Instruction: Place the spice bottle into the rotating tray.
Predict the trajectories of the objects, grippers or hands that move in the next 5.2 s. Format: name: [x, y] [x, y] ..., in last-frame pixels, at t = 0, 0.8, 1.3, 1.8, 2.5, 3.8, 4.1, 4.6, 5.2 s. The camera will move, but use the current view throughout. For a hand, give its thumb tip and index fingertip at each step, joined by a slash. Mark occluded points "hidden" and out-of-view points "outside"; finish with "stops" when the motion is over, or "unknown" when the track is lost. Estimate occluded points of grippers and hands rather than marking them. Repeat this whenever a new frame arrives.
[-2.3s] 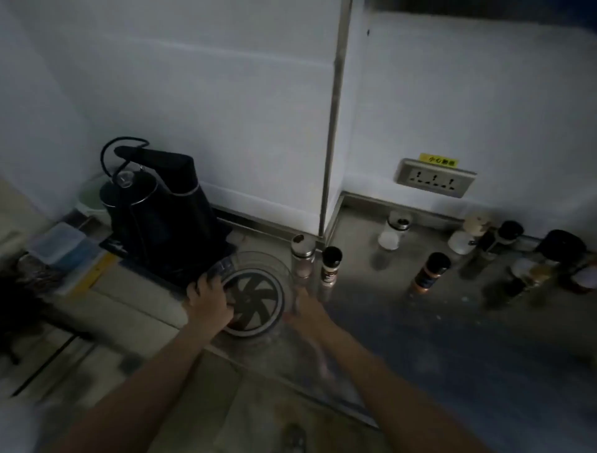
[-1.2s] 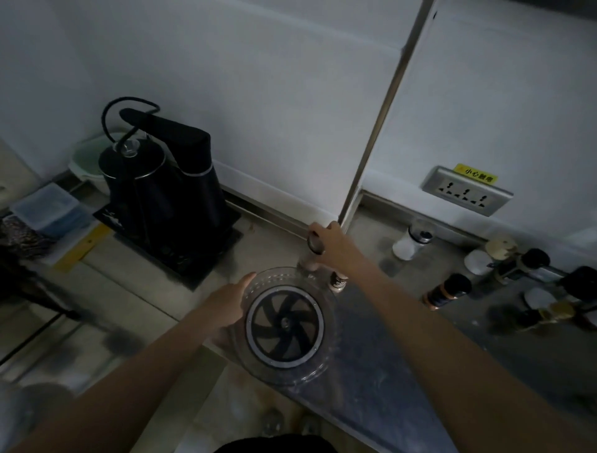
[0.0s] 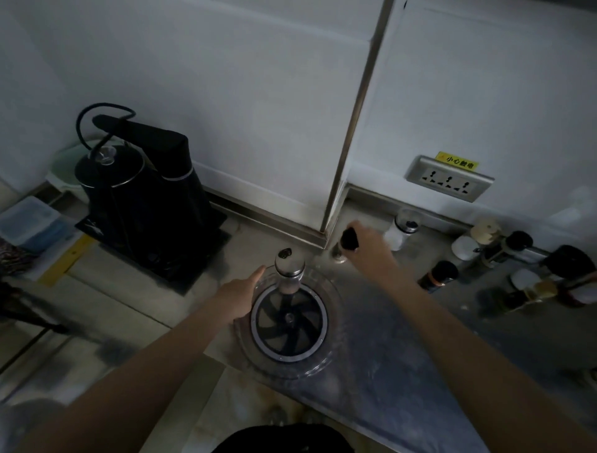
clear round rotating tray: [289, 320] [336, 313] [336, 314] [350, 309] [350, 309] [395, 319] stops
small black-capped pale spice jar: [344, 245] [417, 262] stops
steel-lidded shaker of white salt: [400, 231] [400, 231] [396, 238] [397, 291] [432, 282] stops
black-capped orange spice jar: [437, 276] [437, 276] [437, 276] [435, 278] [433, 280] [365, 282] [360, 278] stops
small gold-capped dark bottle: [529, 295] [529, 295] [529, 295] [529, 295] [529, 295] [529, 295] [534, 295] [543, 296] [508, 340]
black-capped labeled spice jar: hidden outside outside outside outside outside outside outside [569, 344]
left hand: [248, 296]/[263, 260] [290, 296]/[304, 258] [291, 303]/[303, 260] [313, 302]/[312, 260] [308, 304]/[312, 259] [368, 242]/[373, 225] [479, 278]/[502, 258] [534, 307]/[564, 275] [531, 337]/[527, 321]
right hand: [341, 248]/[347, 231] [387, 263]/[380, 228] [399, 237]/[403, 217] [399, 291]/[405, 266] [440, 270]/[441, 248] [384, 283]/[378, 253] [531, 297]/[523, 285] outside [571, 345]/[582, 329]

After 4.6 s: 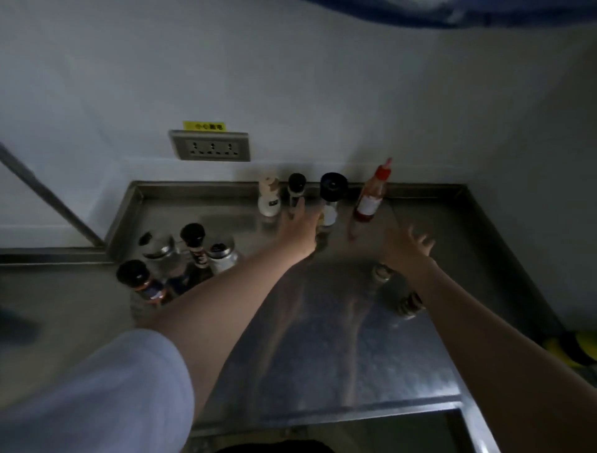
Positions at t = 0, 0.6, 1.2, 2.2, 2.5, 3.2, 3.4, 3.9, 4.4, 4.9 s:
small gold-capped dark bottle: [318, 224] [282, 279] [186, 282] [178, 262] stops
black-capped labeled spice jar: [383, 272] [325, 259] [208, 283] [211, 272] [211, 272] [211, 272] [211, 272] [211, 272] [211, 272] hidden
black-capped dark spice jar: [410, 305] [410, 305] [410, 305] [431, 302] [426, 309] [380, 279] [288, 286] [193, 305] [201, 297] [206, 301]
yellow-capped sauce bottle: hidden hidden hidden outside outside [465, 285] [344, 278] [215, 282] [223, 273] [225, 267]
left hand: [309, 237]/[321, 200] [286, 268]/[285, 255] [185, 266]/[192, 251] [439, 317]/[458, 277] [440, 304]/[438, 297] [399, 286]/[390, 262] [302, 291]/[293, 269] [193, 310]/[198, 287] [197, 298]/[202, 278] [205, 259]/[202, 248]
right hand: [384, 253]/[391, 226] [319, 261]/[327, 243] [215, 276]/[201, 255] [476, 288]/[476, 269] outside [439, 268]/[444, 250] [330, 265]/[333, 240] [205, 275]/[210, 247] [224, 257]/[215, 238] [207, 247]/[214, 227]

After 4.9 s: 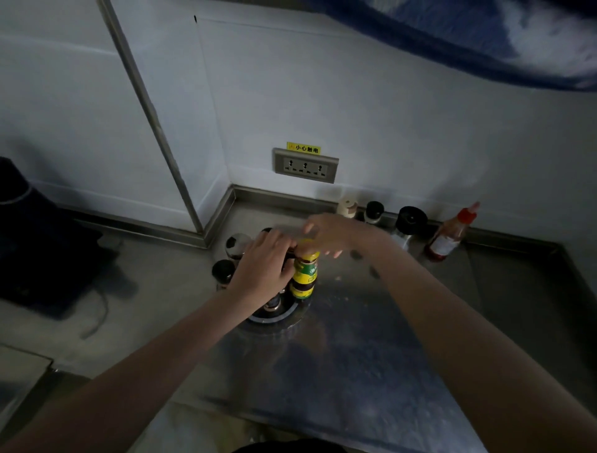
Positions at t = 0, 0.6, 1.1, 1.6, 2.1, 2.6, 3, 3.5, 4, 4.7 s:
black-capped dark spice jar: [272, 301] [272, 301] [272, 301] [276, 297] [267, 294] [265, 287] [268, 279] stops
yellow-capped sauce bottle: [304, 273] [312, 281] [309, 264] [301, 239] stops
black-topped glass salt grinder: [407, 227] [402, 236] [375, 268] [304, 291] [290, 293] [288, 289] [299, 280] stops
red sauce squeeze bottle: [451, 234] [451, 234] [451, 234] [451, 234] [451, 234] [451, 234] [451, 234] [447, 238] [415, 243] [306, 282]
white bottle with beige cap: [346, 208] [346, 208] [346, 208] [346, 208] [346, 208] [346, 208] [346, 208] [346, 208] [346, 208] [342, 223]
left hand: [290, 262]/[288, 252] [329, 251]/[326, 241] [321, 248]/[325, 227] [269, 307]/[277, 283] [272, 282]/[284, 269] [272, 276]/[279, 255] [337, 235]/[347, 227] [389, 228]/[390, 210] [423, 252]/[413, 216] [324, 287]/[311, 259]
right hand: [295, 252]/[301, 237] [403, 231]/[399, 210] [372, 273]/[377, 251] [301, 295]/[312, 259] [286, 298]/[298, 262] [283, 297]/[286, 259] [367, 227]/[364, 228] [457, 228]/[466, 198] [429, 227]/[436, 220] [347, 222]/[342, 193]

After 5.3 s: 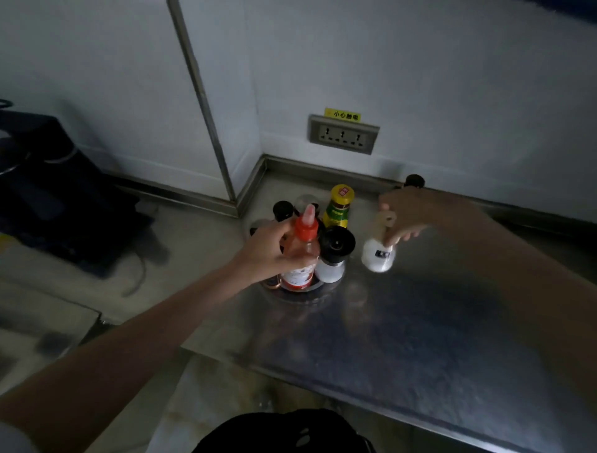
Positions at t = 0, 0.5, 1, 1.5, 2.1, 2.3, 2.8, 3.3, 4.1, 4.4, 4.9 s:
clear round rotating tray: [298, 276] [298, 276] [298, 276] [298, 276] [298, 276] [298, 276] [298, 276] [303, 267] [298, 263] stops
yellow-capped sauce bottle: [339, 207] [339, 207] [339, 207] [339, 207] [336, 203] [334, 203] [286, 264] stops
red sauce squeeze bottle: [300, 254] [286, 265] [281, 271] [280, 266] stops
white bottle with beige cap: [380, 245] [320, 278] [309, 281] [307, 276] stops
slim black-capped pepper grinder: [413, 184] [413, 184] [413, 184] [413, 184] [413, 184] [413, 184] [408, 194] [372, 205] [362, 232] [358, 234] [351, 191]
left hand: [320, 262]/[314, 232] [297, 275]/[297, 245] [286, 280]/[294, 253] [297, 225]/[299, 213] [303, 241]/[309, 208] [300, 241]/[308, 205] [296, 227]/[312, 202] [259, 212]/[253, 208] [257, 221]/[265, 231] [247, 208]/[254, 211] [311, 230]/[318, 219]
right hand: [383, 246]/[384, 220] [321, 283]/[326, 255] [318, 273]/[314, 253] [307, 257]/[305, 245] [327, 209]/[335, 189] [334, 214]/[332, 188] [416, 198]/[413, 177] [371, 205]/[379, 192] [354, 229]/[357, 219] [351, 230]/[357, 218] [346, 178]/[357, 168]

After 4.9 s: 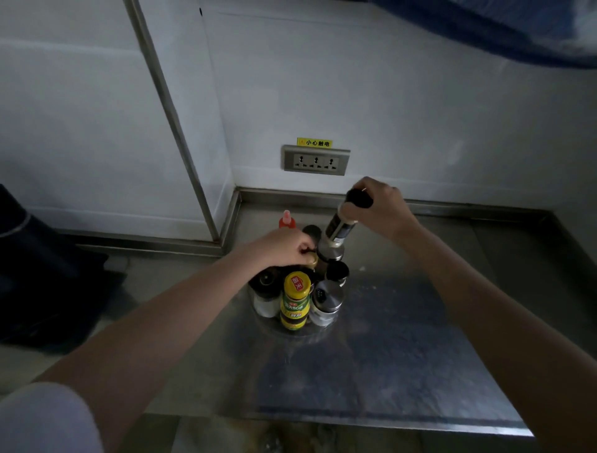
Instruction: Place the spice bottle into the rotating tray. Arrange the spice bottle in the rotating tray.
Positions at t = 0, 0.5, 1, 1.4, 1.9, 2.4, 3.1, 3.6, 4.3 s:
steel-lidded shaker of brown spice: [331, 251] [331, 251] [331, 251] [331, 251] [331, 251] [331, 251] [343, 273] [347, 300] [480, 348]
small black-capped pale spice jar: [338, 274] [338, 274] [338, 274] [338, 274] [338, 274] [338, 274] [338, 274] [338, 274] [346, 307]
small gold-capped dark bottle: [310, 259] [298, 248] [296, 249] [311, 256] stops
slim black-capped pepper grinder: [346, 217] [328, 234] [319, 238] [327, 238] [317, 263] [311, 277] stops
left hand: [314, 259]/[315, 247] [303, 245]/[295, 241] [298, 241]/[293, 225] [310, 275]/[304, 258] [307, 276]/[305, 256] [266, 261]/[263, 252] [276, 244]/[279, 242] [219, 249]/[221, 245] [301, 341]/[312, 311]
right hand: [343, 206]/[349, 195] [327, 226]/[328, 216] [321, 227]/[321, 218] [326, 227]/[325, 218] [315, 271]/[305, 250] [316, 263]/[316, 240] [330, 289]/[341, 258] [321, 291]/[338, 287] [365, 287]/[376, 288]

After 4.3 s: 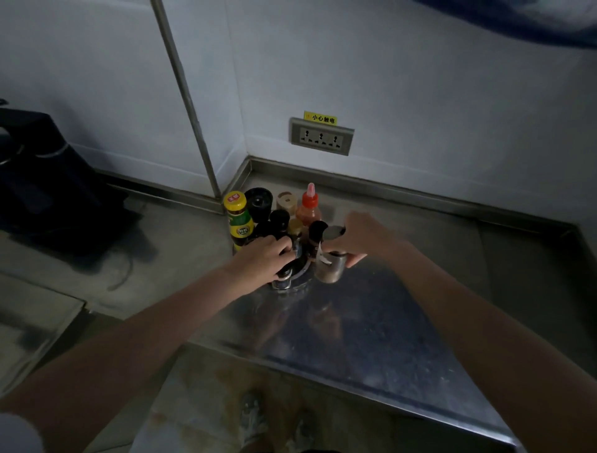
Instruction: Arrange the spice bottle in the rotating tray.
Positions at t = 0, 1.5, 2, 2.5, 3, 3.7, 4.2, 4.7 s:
steel-lidded shaker of brown spice: [330, 254] [283, 255] [281, 260] [277, 263] [275, 266] [274, 262] stops
steel-lidded shaker of white salt: [280, 276] [268, 271] [264, 269] [261, 268] [255, 265] hidden hidden hidden
red sauce squeeze bottle: [309, 205] [309, 205] [309, 205] [309, 205] [309, 205] [309, 205] [309, 205] [311, 218]
left hand: [263, 290]/[278, 266] [258, 287]/[269, 257] [255, 280]/[271, 256] [256, 278]/[270, 245] [265, 279]/[269, 243] [278, 279]/[277, 249] [274, 278]/[274, 248] [281, 278]/[272, 248]
right hand: [325, 248]/[338, 252] [279, 262]/[295, 253] [289, 275]/[290, 254] [287, 274]/[271, 249] [283, 273]/[265, 248] [286, 236]/[267, 223] [284, 238]/[267, 228] [289, 198]/[281, 191]

